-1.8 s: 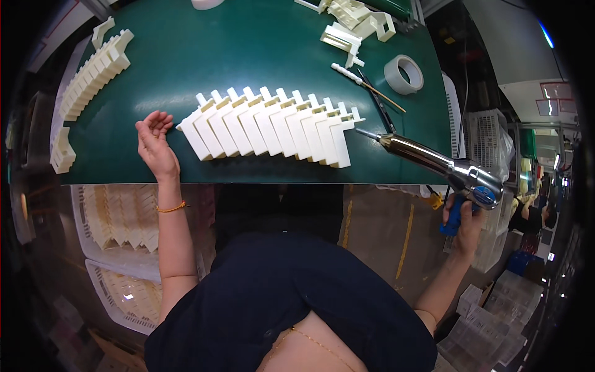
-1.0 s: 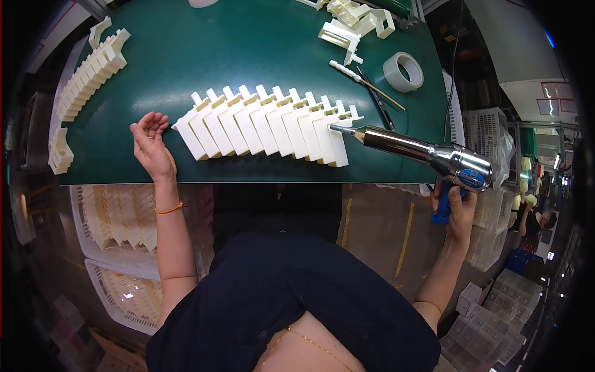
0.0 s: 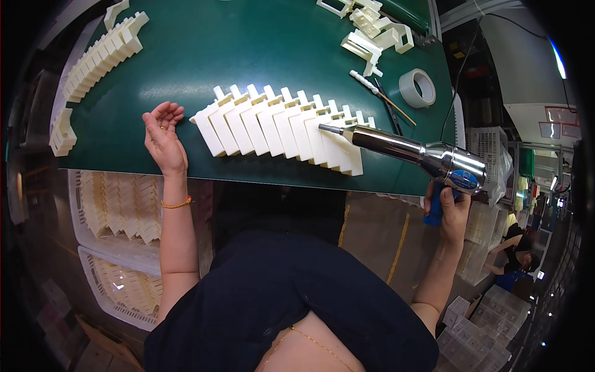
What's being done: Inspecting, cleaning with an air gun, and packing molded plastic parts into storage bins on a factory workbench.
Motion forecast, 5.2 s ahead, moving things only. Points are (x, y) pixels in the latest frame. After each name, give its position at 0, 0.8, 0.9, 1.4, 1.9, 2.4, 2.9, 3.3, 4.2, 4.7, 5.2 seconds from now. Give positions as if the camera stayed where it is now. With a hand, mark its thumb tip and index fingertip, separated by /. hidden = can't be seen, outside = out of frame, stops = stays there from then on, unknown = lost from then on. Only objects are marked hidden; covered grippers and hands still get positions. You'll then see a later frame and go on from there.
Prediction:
chrome heat gun with blue handle: (429, 156) (410, 142) (407, 140) (395, 132) (382, 125) (367, 117) (353, 109) (341, 103) (447, 75) (432, 75) (432, 75)
nested stack of white plastic parts: (282, 127) (282, 127) (282, 127) (282, 127) (282, 127) (282, 127) (282, 127) (282, 127) (282, 127) (282, 127) (278, 108)
left hand: (144, 117)/(169, 104) (146, 118)/(172, 104) (146, 118)/(172, 105) (147, 119)/(172, 104) (147, 119)/(173, 105) (147, 118)/(174, 105) (148, 119)/(174, 105) (149, 120)/(174, 105) (154, 114)/(176, 103) (175, 116)/(184, 117) (188, 98)/(200, 92)

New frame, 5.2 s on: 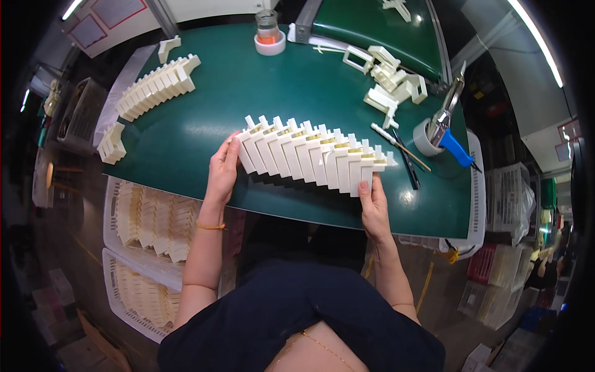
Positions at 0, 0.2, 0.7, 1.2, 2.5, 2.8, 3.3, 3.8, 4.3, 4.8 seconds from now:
nested stack of white plastic parts: (311, 156) (303, 124) (293, 92) (293, 98) (288, 99) (305, 91) (357, 257) (358, 250) (379, 258) (376, 257)
black trimming knife: (407, 161) (407, 161) (407, 161) (407, 161) (407, 161) (407, 161) (407, 161) (407, 161) (407, 158) (427, 267)
left hand: (235, 139)/(245, 136) (214, 97)/(233, 85) (216, 60)/(233, 47) (224, 66)/(240, 56) (208, 61)/(229, 47) (202, 61)/(229, 39) (360, 281)/(386, 251) (369, 271)/(386, 246) (374, 269)/(391, 243) (374, 266)/(386, 237)
right hand: (363, 183)/(359, 170) (347, 162)/(354, 136) (371, 126)/(362, 94) (360, 124)/(353, 101) (345, 132)/(355, 111) (351, 142)/(379, 118) (404, 276)/(387, 249) (370, 260)/(359, 258) (403, 165)/(412, 164) (416, 270)/(421, 265)

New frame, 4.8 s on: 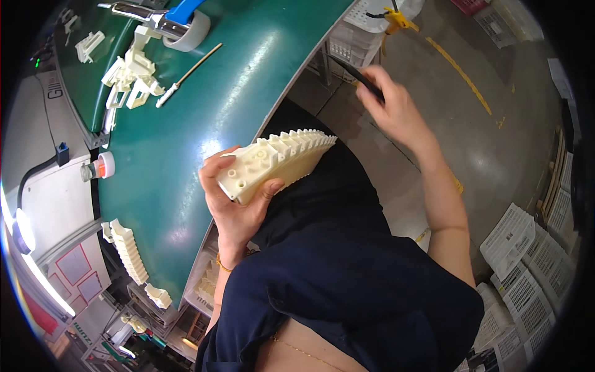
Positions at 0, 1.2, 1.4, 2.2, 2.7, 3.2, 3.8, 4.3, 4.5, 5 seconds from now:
black trimming knife: (359, 77) (352, 146) (352, 147) (358, 145) (353, 141) (347, 145) (347, 144) (346, 144) (355, 140) (344, 146)
left hand: (275, 179)/(229, 161) (275, 176)/(232, 157) (280, 175)/(234, 160) (280, 175)/(234, 160) (284, 172)/(238, 156) (284, 171)/(239, 155) (286, 170)/(241, 156) (288, 170)/(245, 153) stops
right hand: (360, 93)/(360, 81) (354, 150)/(354, 144) (354, 152)/(355, 146) (358, 150)/(359, 145) (355, 149)/(357, 144) (351, 149)/(352, 143) (353, 147)/(352, 142) (349, 149)/(349, 142) (357, 149)/(356, 142) (350, 150)/(350, 144)

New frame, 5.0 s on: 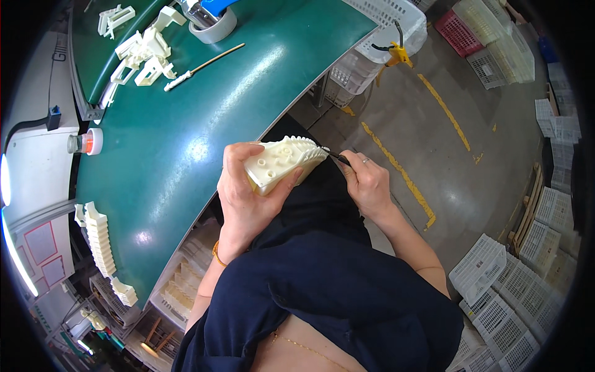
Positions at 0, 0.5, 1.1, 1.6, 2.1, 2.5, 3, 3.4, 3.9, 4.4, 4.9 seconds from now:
black trimming knife: (341, 159) (347, 155) (340, 155) (338, 155) (350, 154) (338, 158) (362, 136) (341, 158) (335, 163) stops
right hand: (345, 164)/(346, 158) (351, 160)/(351, 154) (345, 161)/(344, 153) (342, 161)/(343, 153) (353, 157)/(351, 149) (341, 162)/(342, 153) (356, 146)/(359, 141) (345, 159)/(346, 170) (339, 165)/(345, 175) (340, 166)/(348, 178) (341, 167)/(350, 180)

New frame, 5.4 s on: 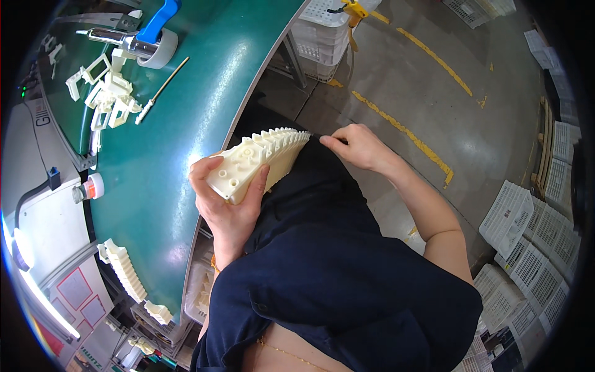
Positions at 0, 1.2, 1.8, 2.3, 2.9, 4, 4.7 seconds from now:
nested stack of white plastic parts: (259, 159) hidden (261, 155) (262, 149) (264, 144) (255, 153) (249, 155)
black trimming knife: (322, 138) (321, 139) (318, 138) (321, 127) (318, 122) (210, 65) (185, 67)
right hand: (324, 142)/(338, 150) (323, 146)/(338, 149) (319, 147)/(335, 150) (321, 139)/(342, 143) (319, 136)/(343, 141) (223, 67)/(217, 61) (293, 123)/(285, 125)

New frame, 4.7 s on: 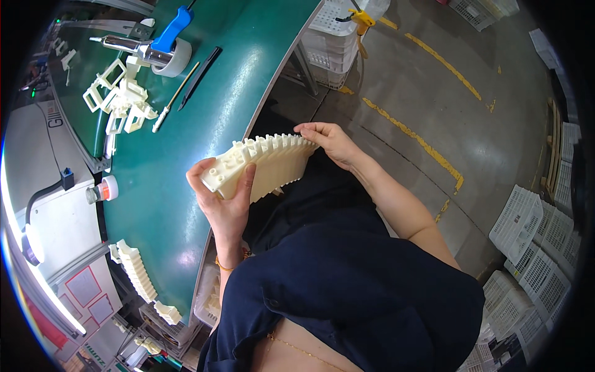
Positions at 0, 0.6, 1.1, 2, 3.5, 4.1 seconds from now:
right hand: (304, 131)/(296, 133) (312, 135)/(303, 133) (313, 132)/(308, 135) (322, 135)/(318, 138) (284, 134)/(281, 141) (358, 23)/(367, 21)

